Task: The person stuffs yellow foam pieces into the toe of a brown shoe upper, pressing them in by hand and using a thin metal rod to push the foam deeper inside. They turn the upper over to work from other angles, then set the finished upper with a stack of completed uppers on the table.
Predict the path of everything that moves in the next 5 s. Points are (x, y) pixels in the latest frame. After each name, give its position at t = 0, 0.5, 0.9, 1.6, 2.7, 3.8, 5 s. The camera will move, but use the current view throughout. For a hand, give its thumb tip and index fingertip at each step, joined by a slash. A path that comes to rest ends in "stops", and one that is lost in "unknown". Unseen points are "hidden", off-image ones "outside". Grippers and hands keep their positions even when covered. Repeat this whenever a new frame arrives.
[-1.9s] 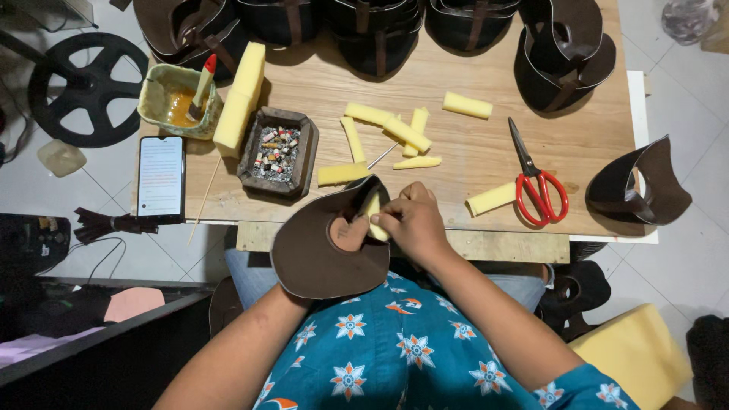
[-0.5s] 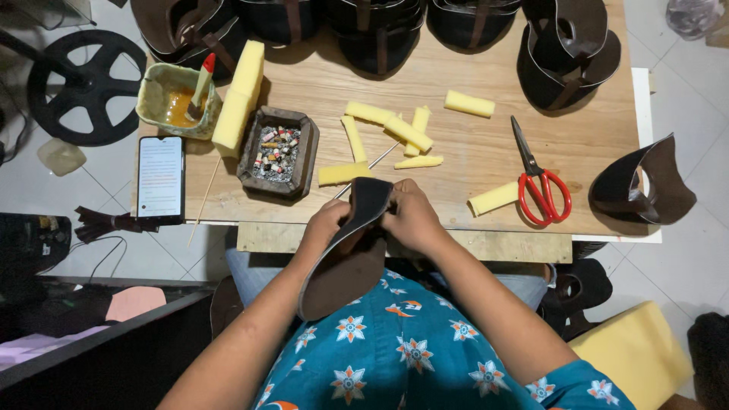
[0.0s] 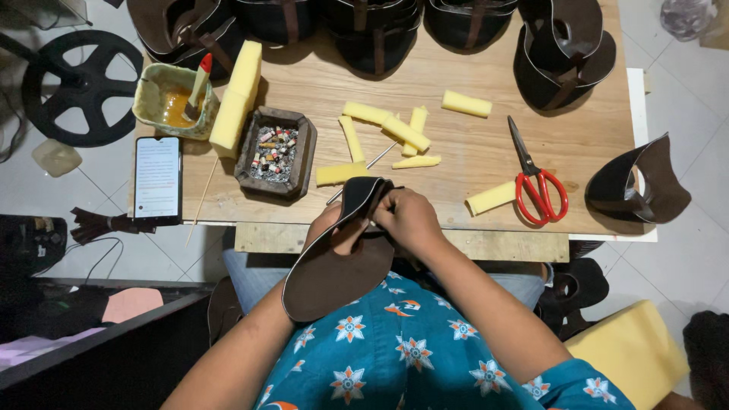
brown and black shoe upper: (342, 253) (351, 249) (353, 242) (320, 250) (327, 250) (367, 219) (365, 261)
left hand: (368, 232)/(377, 224) (371, 230)/(370, 220) (364, 227)/(360, 228) (366, 240)/(359, 216) (379, 254)/(366, 223) (339, 203)/(347, 193) (362, 206)/(365, 196)
right hand: (376, 213)/(384, 210) (375, 218)/(377, 208) (374, 218)/(381, 206) (374, 219)/(391, 187) (372, 210)/(380, 204) (377, 203)/(376, 195) (370, 234)/(365, 217)

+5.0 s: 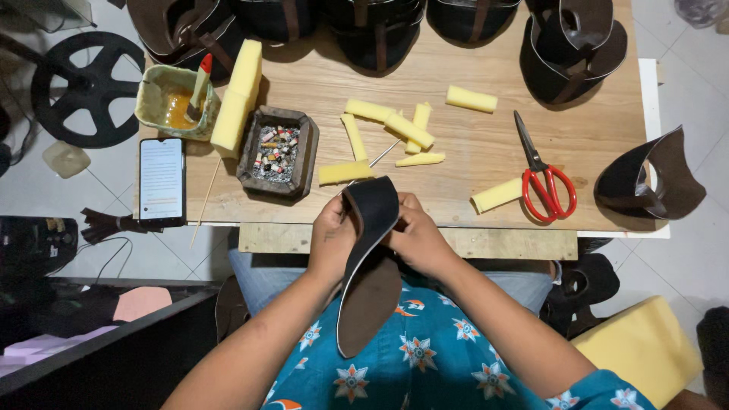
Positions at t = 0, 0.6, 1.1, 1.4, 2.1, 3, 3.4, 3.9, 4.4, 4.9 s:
brown and black shoe upper: (369, 260) (348, 249) (345, 263) (335, 241) (320, 233) (325, 226) (351, 274) (351, 272) (256, 272) (254, 268)
thin metal rod: (382, 156) (382, 156) (382, 156) (382, 156) (382, 156) (382, 156) (382, 156) (382, 156) (346, 202) (354, 235)
left hand: (366, 205)/(369, 195) (384, 239)/(394, 228) (373, 214)/(381, 206) (373, 221)/(382, 203) (383, 234)/(389, 211) (386, 238)/(398, 223) (358, 209)/(353, 207) (354, 206)/(351, 199) (308, 190)/(317, 183) (306, 202)/(315, 187)
right hand: (374, 233)/(369, 216) (374, 230)/(374, 221) (382, 220)/(393, 221) (383, 222)/(392, 207) (379, 226)/(380, 214) (386, 219)/(389, 216) (389, 224)/(394, 222) (371, 236)/(382, 222) (379, 197)/(370, 185) (393, 225)/(383, 218)

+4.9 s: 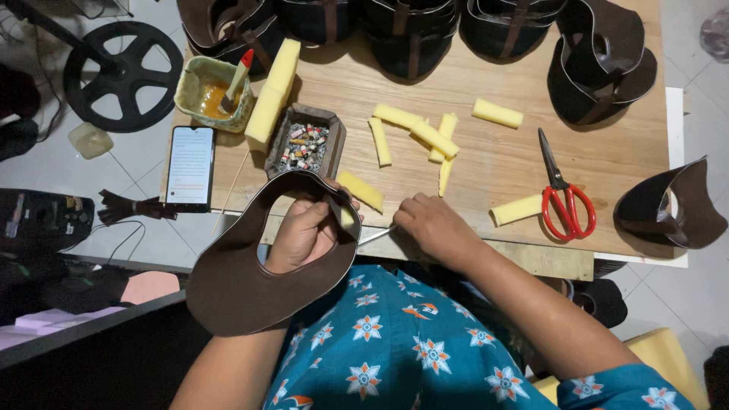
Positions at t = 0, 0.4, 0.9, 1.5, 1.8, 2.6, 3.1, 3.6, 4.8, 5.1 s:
brown and black shoe upper: (271, 260) (268, 268) (263, 266) (267, 262) (276, 275) (303, 268) (357, 277) (357, 284) (371, 270) (367, 276)
thin metal rod: (382, 233) (387, 225) (412, 268) (391, 271) (403, 265) (464, 200) (469, 187) stops
left hand: (327, 199)/(337, 186) (336, 214)/(340, 195) (335, 211)/(336, 193) (337, 205)/(341, 191) (339, 202)/(346, 193) (346, 209)/(355, 194) (360, 208)/(357, 197) (371, 212)/(369, 208) (375, 222)/(380, 210) (377, 222)/(378, 216)
right hand: (408, 231)/(399, 223) (404, 231)/(399, 222) (396, 294)/(393, 275) (381, 294)/(379, 270) (381, 276)/(376, 257) (454, 202)/(455, 187) (427, 202)/(440, 192) (390, 236)/(414, 238) (407, 229)/(417, 226) (399, 239)/(415, 236)

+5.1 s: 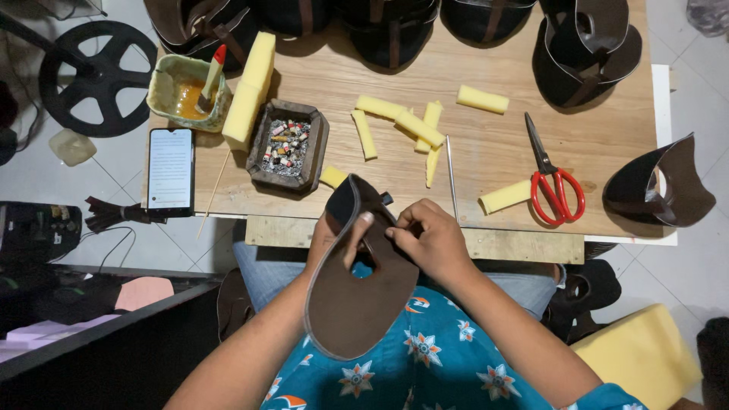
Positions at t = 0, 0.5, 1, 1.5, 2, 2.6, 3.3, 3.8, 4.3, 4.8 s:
brown and black shoe upper: (359, 271) (344, 270) (382, 276) (348, 260) (394, 282) (356, 279) (357, 294) (355, 291) (358, 283) (408, 207)
left hand: (367, 217)/(367, 211) (375, 229)/(385, 217) (377, 224)/(377, 212) (372, 219)/(372, 215) (383, 226)/(380, 211) (362, 214)/(367, 208) (371, 217)/(373, 217) (367, 212)/(372, 206) (380, 219)/(383, 204) (360, 186)/(382, 180)
right hand: (390, 233)/(406, 229) (389, 232)/(401, 209) (386, 220)/(399, 209) (398, 216)/(400, 212) (383, 221)/(388, 221) (396, 229)/(395, 217) (387, 229)/(401, 224) (385, 223)/(387, 219) (388, 218)/(391, 210) (408, 193)/(413, 200)

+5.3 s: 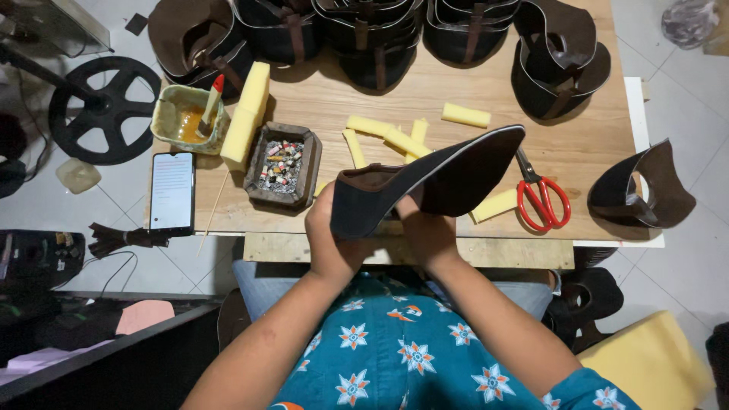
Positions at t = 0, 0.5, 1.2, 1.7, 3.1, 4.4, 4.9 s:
brown and black shoe upper: (419, 184) (411, 189) (418, 191) (416, 176) outside outside outside
brown and black shoe upper: (641, 189) (641, 189) (641, 189) (641, 189) (641, 189) (383, 152) (410, 253)
left hand: (381, 215)/(369, 186) (355, 202)/(357, 184) (344, 225)/(349, 180) (344, 233)/(342, 187) outside/(330, 2) (365, 209)/(349, 178) (374, 215)/(355, 201)
right hand: (398, 208)/(393, 186) (381, 197)/(381, 183) (399, 210)/(400, 195) (404, 203)/(399, 190) (394, 235)/(397, 220) (528, 227)/(550, 213) (531, 212)/(541, 207)

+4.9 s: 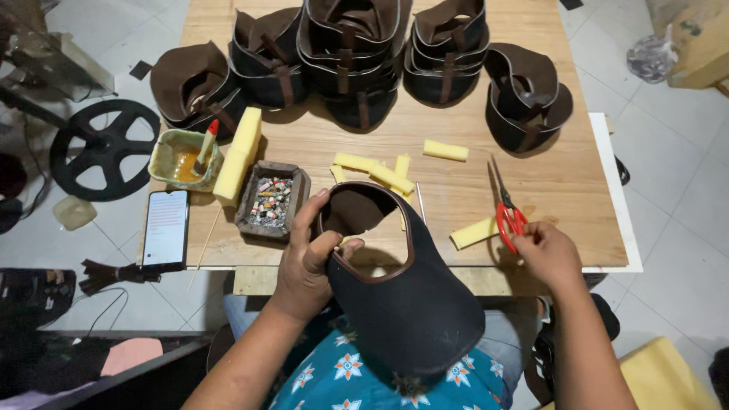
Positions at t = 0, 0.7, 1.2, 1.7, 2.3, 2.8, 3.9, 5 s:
brown and black shoe upper: (399, 282) (400, 262) (403, 259) (400, 264) (348, 213) (332, 228) (330, 299) (319, 297)
red-handled scissors: (508, 210) (392, 257) (388, 255) (385, 257) (515, 232) (520, 222) stops
left hand: (358, 245)/(339, 233) (358, 234)/(329, 222) (357, 235)/(328, 223) (356, 238)/(325, 228) (362, 264)/(328, 227) (379, 292)/(364, 256) (377, 276)/(377, 278) (360, 291)/(355, 280)
right hand: (515, 239)/(525, 234) (434, 331)/(422, 316) (431, 330)/(416, 309) (425, 328)/(412, 309) (503, 256)/(532, 255) (473, 244)/(485, 226) (388, 254)/(401, 253) (464, 231)/(481, 248)

